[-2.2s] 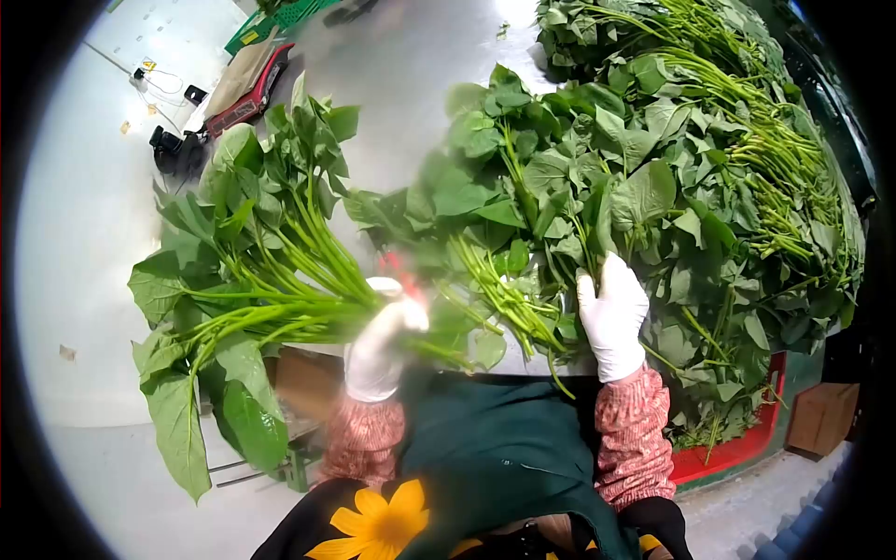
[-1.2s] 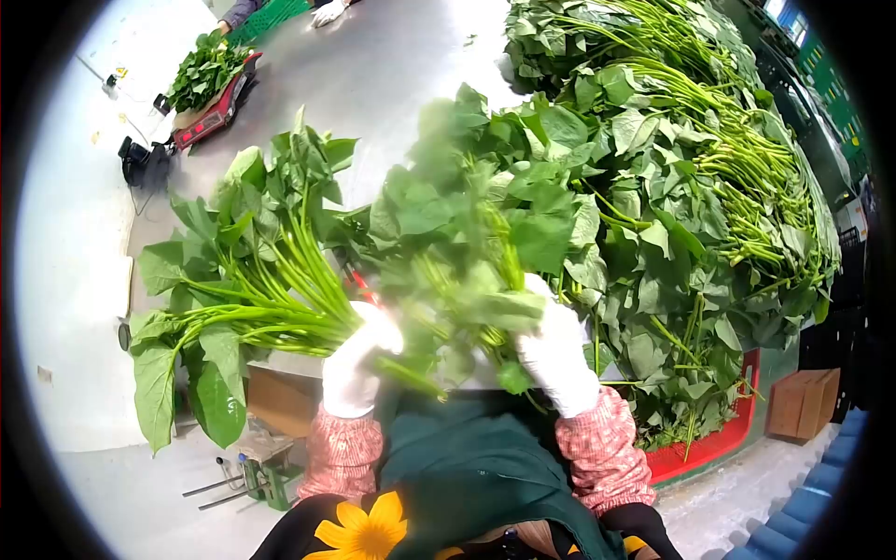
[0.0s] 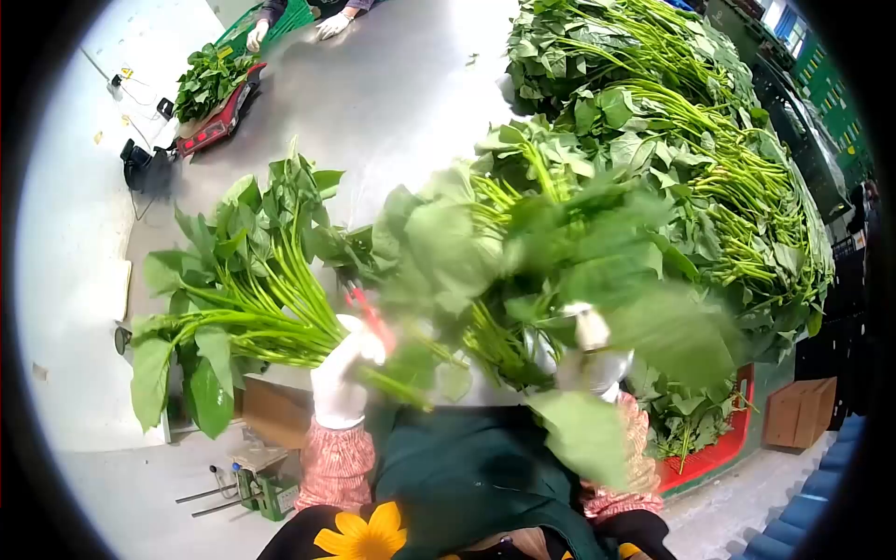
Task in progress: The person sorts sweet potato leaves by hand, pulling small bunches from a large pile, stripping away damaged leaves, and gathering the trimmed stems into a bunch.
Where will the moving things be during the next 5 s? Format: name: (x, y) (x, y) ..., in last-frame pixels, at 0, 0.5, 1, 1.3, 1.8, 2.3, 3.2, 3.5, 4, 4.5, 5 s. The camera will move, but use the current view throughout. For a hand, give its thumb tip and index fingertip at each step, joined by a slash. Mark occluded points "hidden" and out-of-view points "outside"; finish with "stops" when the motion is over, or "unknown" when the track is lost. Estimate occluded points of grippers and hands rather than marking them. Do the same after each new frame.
gathered bunch of sweet potato stems: (255, 301) (249, 304) (242, 308) (252, 302) (256, 298) (290, 234) (223, 278) (250, 298) (214, 319) (222, 297) (245, 296)
leafy sweet potato sprig: hidden (537, 280) (591, 232) (582, 246) (580, 246) (413, 292) hidden hidden hidden hidden hidden
left hand: (358, 336)/(355, 327) (355, 336)/(354, 327) (347, 335)/(345, 324) (358, 337)/(356, 326) (363, 337)/(362, 330) (366, 313)/(378, 304) (369, 313)/(370, 297) (381, 329)/(390, 322) (268, 312)/(274, 308) (315, 343)/(320, 352) (342, 334)/(357, 315)
right hand: (554, 336)/(551, 308) (553, 373)/(558, 330) (635, 315)/(631, 301) (625, 308)/(611, 301) (574, 366)/(592, 355) (502, 398)/(484, 394) (478, 410)/(506, 300) (459, 354)/(464, 326) (620, 333)/(612, 314) (452, 459)/(456, 406) (544, 358)/(536, 355)

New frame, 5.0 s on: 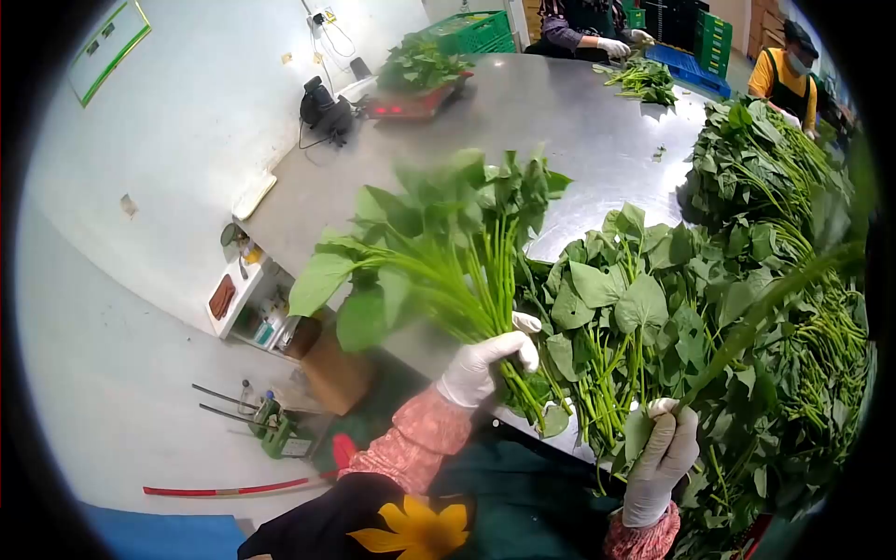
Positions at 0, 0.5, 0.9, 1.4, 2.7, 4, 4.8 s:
gathered bunch of sweet potato stems: (448, 266) (492, 278) (420, 259) (464, 263) (483, 280) (454, 257) (473, 253)
small leafy sweet potato sprig: hidden hidden (681, 364) (723, 336) (553, 281) hidden hidden
long leafy sweet potato sprig: hidden hidden hidden hidden hidden (715, 283) (737, 292)
left hand: (520, 335)/(535, 327) (534, 382)/(557, 372) (482, 322)/(485, 294) (530, 338)/(521, 340) (545, 370)/(555, 351) (510, 328)/(516, 308) (522, 331)/(532, 317)
right hand: (669, 410)/(661, 409) (559, 427)/(562, 425) (652, 405)/(662, 392) (694, 396)/(690, 390) (581, 400)/(588, 381) (689, 374)/(690, 367) (764, 370)/(757, 363)

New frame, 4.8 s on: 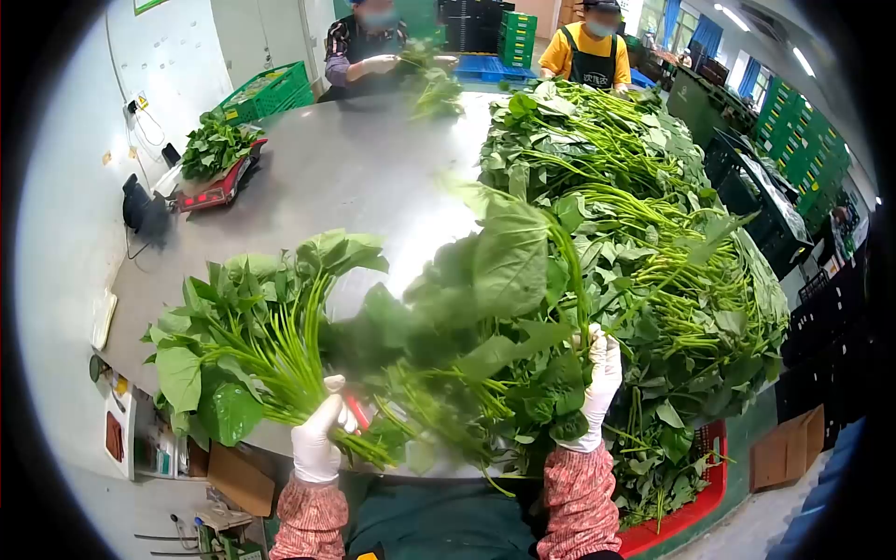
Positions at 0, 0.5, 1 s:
gathered bunch of sweet potato stems: (266, 343) (269, 344) (293, 345)
long leafy sweet potato sprig: (539, 280) (563, 262) (482, 261)
left hand: (334, 397)/(341, 380) (334, 397)/(341, 383) (360, 387)/(363, 383)
right hand: (600, 336)/(591, 332) (561, 343)/(540, 348) (489, 374)/(479, 395)

